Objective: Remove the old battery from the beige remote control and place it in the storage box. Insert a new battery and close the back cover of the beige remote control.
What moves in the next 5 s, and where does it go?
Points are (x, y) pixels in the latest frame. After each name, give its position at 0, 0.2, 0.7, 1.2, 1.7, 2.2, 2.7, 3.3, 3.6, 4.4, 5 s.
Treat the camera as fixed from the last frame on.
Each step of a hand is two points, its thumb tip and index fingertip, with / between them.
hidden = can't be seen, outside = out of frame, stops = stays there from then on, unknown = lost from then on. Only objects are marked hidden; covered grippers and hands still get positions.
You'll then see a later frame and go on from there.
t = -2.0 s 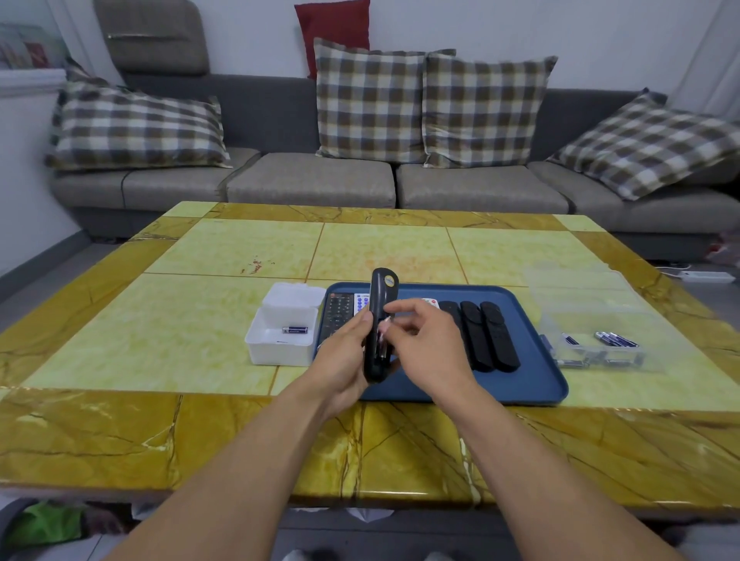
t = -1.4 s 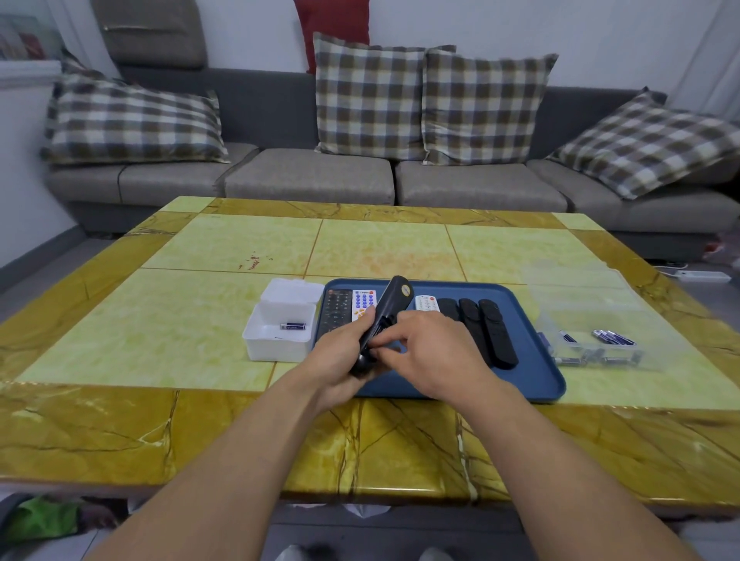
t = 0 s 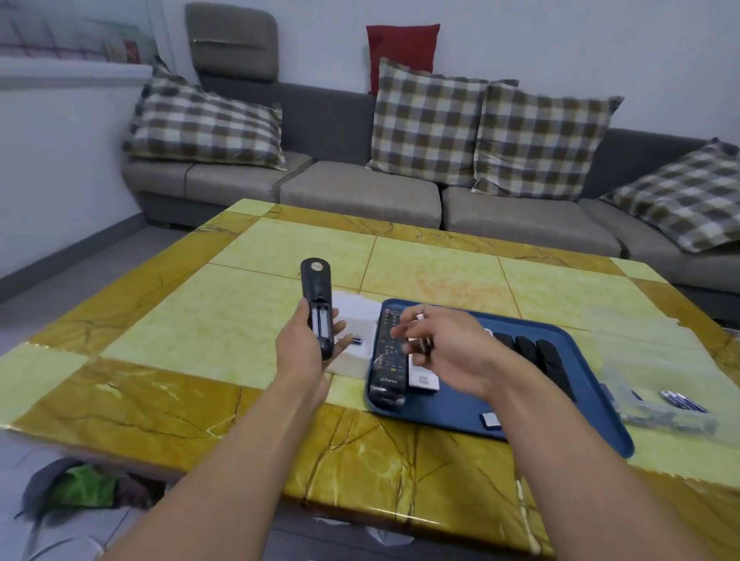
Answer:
beige remote with black back: (318, 308) (279, 319) (290, 312) (419, 327) (542, 354) (541, 350) (510, 339) (434, 355) (451, 338) (446, 348) (438, 339)
pair of blue and gold batteries: (424, 345) (407, 345) (371, 344) (342, 344) stops
blue battery: hidden hidden hidden hidden hidden hidden (597, 330) (474, 354) (467, 346) (452, 363) (438, 355)
left hand: (304, 302)/(325, 303) (264, 315)/(284, 315) (272, 312)/(296, 308) (404, 316)/(435, 333) (540, 348)/(552, 354) (536, 340)/(549, 349) (507, 332)/(520, 340) (431, 349)/(442, 355) (438, 336)/(462, 339) (435, 336)/(459, 350) (433, 335)/(449, 331)
right hand: (413, 337)/(402, 327) (367, 315)/(345, 321) (345, 339)/(328, 343) (510, 330)/(492, 321) (638, 389)/(646, 390) (624, 376)/(637, 388) (599, 336)/(590, 321) (480, 349)/(479, 348) (463, 348)/(471, 339) (466, 366)/(444, 333) (493, 360)/(478, 342)

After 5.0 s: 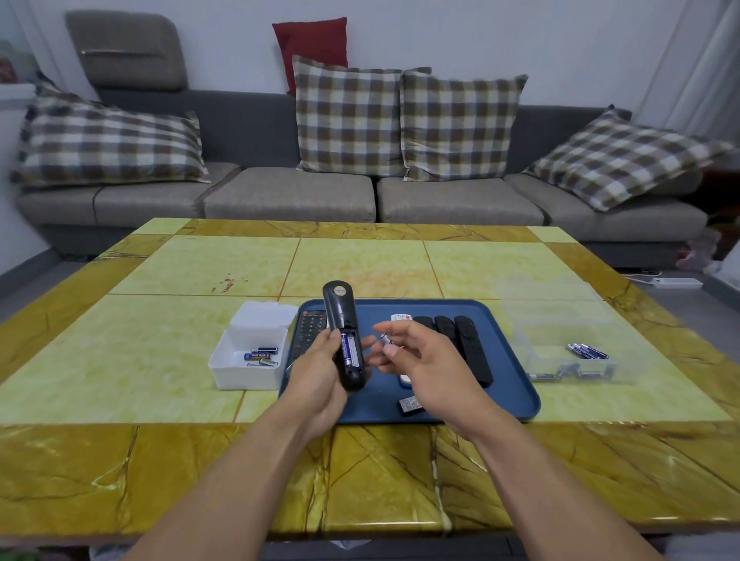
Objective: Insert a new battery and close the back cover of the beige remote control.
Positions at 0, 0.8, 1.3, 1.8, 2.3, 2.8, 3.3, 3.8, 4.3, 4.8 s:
beige remote with black back: (345, 334) (359, 334) (352, 333) (360, 330) (340, 339) (343, 340) (358, 345) (375, 356) (371, 355) (360, 346)
black battery cover with white label: (410, 405) (410, 405) (410, 405) (410, 405) (419, 399) (405, 374) (394, 346) (379, 362) (377, 359) hidden
blue battery: (346, 350) (361, 349) (357, 347) (364, 343) (342, 351) (343, 346) (358, 355) hidden hidden hidden
blue battery: (385, 340) (378, 338) (363, 346) (372, 342) (350, 350) (351, 349) (366, 355) hidden hidden hidden
left hand: (337, 331)/(356, 324) (351, 331)/(372, 331) (346, 327)/(369, 328) (353, 329)/(374, 321) (334, 333)/(354, 329) (357, 345)/(357, 329) (345, 335)/(370, 339) (365, 341)/(392, 343) (359, 339)/(387, 343) (374, 342)/(360, 333)
right hand: (391, 346)/(374, 332) (380, 340)/(378, 333) (366, 362)/(363, 351) (371, 352)/(393, 354) (421, 397)/(424, 385) (407, 375)/(409, 371) (390, 352)/(394, 327) (380, 369)/(382, 337) (377, 366)/(377, 327) (351, 381)/(367, 325)

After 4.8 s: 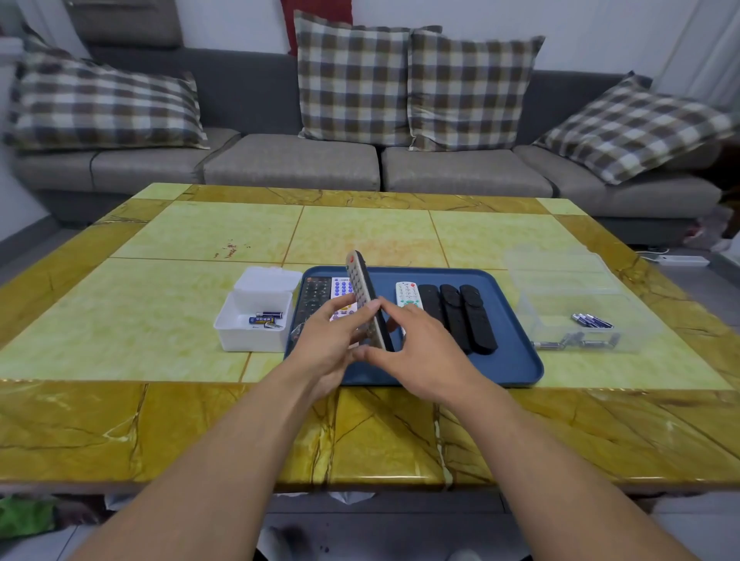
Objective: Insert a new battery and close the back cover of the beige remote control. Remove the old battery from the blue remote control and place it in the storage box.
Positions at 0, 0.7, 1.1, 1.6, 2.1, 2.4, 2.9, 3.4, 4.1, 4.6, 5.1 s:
blue remote with white face: (408, 297) (408, 297) (408, 297) (406, 298) (401, 301) (402, 289) (338, 271) (355, 291) (363, 296) (361, 308) (355, 300)
blue battery cover: hidden hidden hidden hidden hidden hidden (358, 312) (360, 329) (364, 331) (371, 330) (451, 369)
left hand: (379, 306)/(365, 298) (338, 329)/(344, 309) (336, 331)/(342, 310) (378, 343)/(386, 313) (379, 344)/(382, 312) (372, 330)/(369, 301) (341, 277)/(367, 281) (346, 288)/(377, 291) (353, 289)/(383, 289) (345, 297)/(374, 298) (339, 290)/(366, 295)
right hand: (356, 343)/(372, 289) (371, 331)/(383, 319) (371, 324)/(378, 328) (401, 329)/(408, 312) (389, 338)/(407, 313) (412, 305)/(433, 295) (373, 318)/(375, 340) (363, 312)/(360, 301) (372, 307)/(367, 300) (358, 329)/(372, 320) (447, 335)/(456, 331)

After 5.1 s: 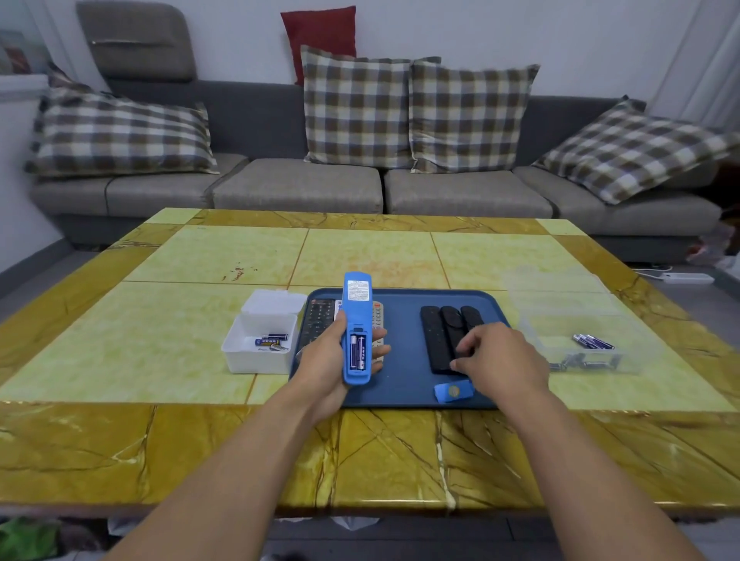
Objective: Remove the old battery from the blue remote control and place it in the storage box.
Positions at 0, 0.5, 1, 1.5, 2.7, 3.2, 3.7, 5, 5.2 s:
blue remote with white face: (357, 327) (368, 329) (365, 328) (366, 334) (376, 329) (379, 333) (375, 348) (360, 333) (361, 327)
pair of dark blue batteries: (357, 353) (370, 355) (367, 355) (364, 361) (416, 366) hidden hidden (447, 339) (429, 351)
left hand: (342, 313)/(369, 317) (353, 318)/(381, 321) (348, 318)/(378, 317) (352, 321)/(380, 318) (366, 312)/(389, 318) (370, 317)/(400, 325) (371, 330)/(395, 342) (350, 316)/(368, 329) (350, 311)/(367, 321)
right hand: (449, 357)/(457, 353) (371, 351)/(361, 336) (372, 345)/(363, 342) (371, 332)/(364, 341) (408, 351)/(383, 341) (371, 366)/(360, 360) (365, 379)/(356, 379) (431, 321)/(427, 319) (424, 330)/(416, 323)

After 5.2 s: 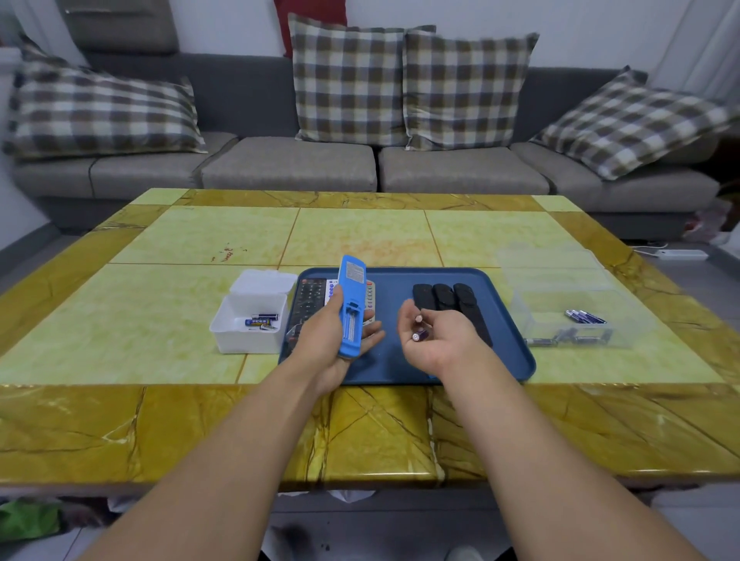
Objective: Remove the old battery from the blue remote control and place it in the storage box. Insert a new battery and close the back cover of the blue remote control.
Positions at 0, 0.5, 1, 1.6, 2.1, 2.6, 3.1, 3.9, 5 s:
blue remote with white face: (351, 305) (343, 302) (346, 303) (336, 290) (180, 302) (140, 325) (295, 288) (466, 286) (367, 317)
pair of dark blue batteries: (420, 329) (414, 318) (412, 324) (399, 296) (315, 300) (278, 312) (244, 323) stops
blue and silver battery: hidden hidden hidden hidden hidden hidden hidden (575, 315) (393, 312)
left hand: (339, 289)/(357, 299) (328, 285)/(358, 299) (333, 284)/(355, 298) (321, 277)/(362, 289) (161, 309)/(195, 298) (113, 329)/(151, 316) (277, 279)/(308, 280) (459, 276)/(471, 274) (363, 307)/(381, 307)
right hand: (414, 308)/(407, 301) (409, 318)/(403, 301) (409, 306)/(398, 300) (386, 300)/(385, 295) (305, 309)/(300, 299) (257, 318)/(249, 311) (389, 261)/(371, 258) (569, 315)/(603, 313) (397, 308)/(403, 309)

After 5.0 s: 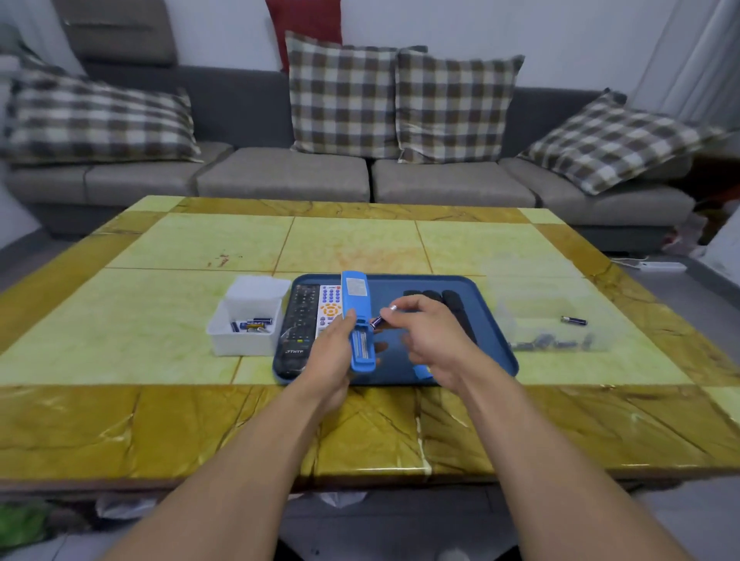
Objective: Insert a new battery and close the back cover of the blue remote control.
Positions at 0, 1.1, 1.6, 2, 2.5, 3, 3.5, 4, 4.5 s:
blue remote with white face: (358, 320) (374, 324) (381, 321) (369, 317) (370, 314) (370, 314) (362, 308) (379, 301) (361, 308)
blue and silver battery: (383, 316) (373, 344) (381, 347) (374, 342) (371, 340) (369, 337) (363, 330) (378, 326) (363, 331)
blue and silver battery: hidden hidden hidden (422, 312) (400, 320) (381, 328) (371, 326) (386, 325) (370, 331)
left hand: (354, 312)/(372, 311) (367, 318)/(387, 314) (383, 326)/(396, 317) (375, 321)/(384, 311) (365, 313)/(382, 310) (361, 310)/(384, 311) (349, 307)/(370, 303) (365, 302)/(388, 300) (350, 304)/(365, 299)
right hand: (386, 312)/(392, 313) (364, 338)/(373, 324) (375, 337)/(403, 314) (412, 309)/(403, 298) (397, 319)/(402, 309) (383, 332)/(378, 322) (374, 345)/(369, 333) (384, 342)/(418, 336) (422, 343)/(437, 351)

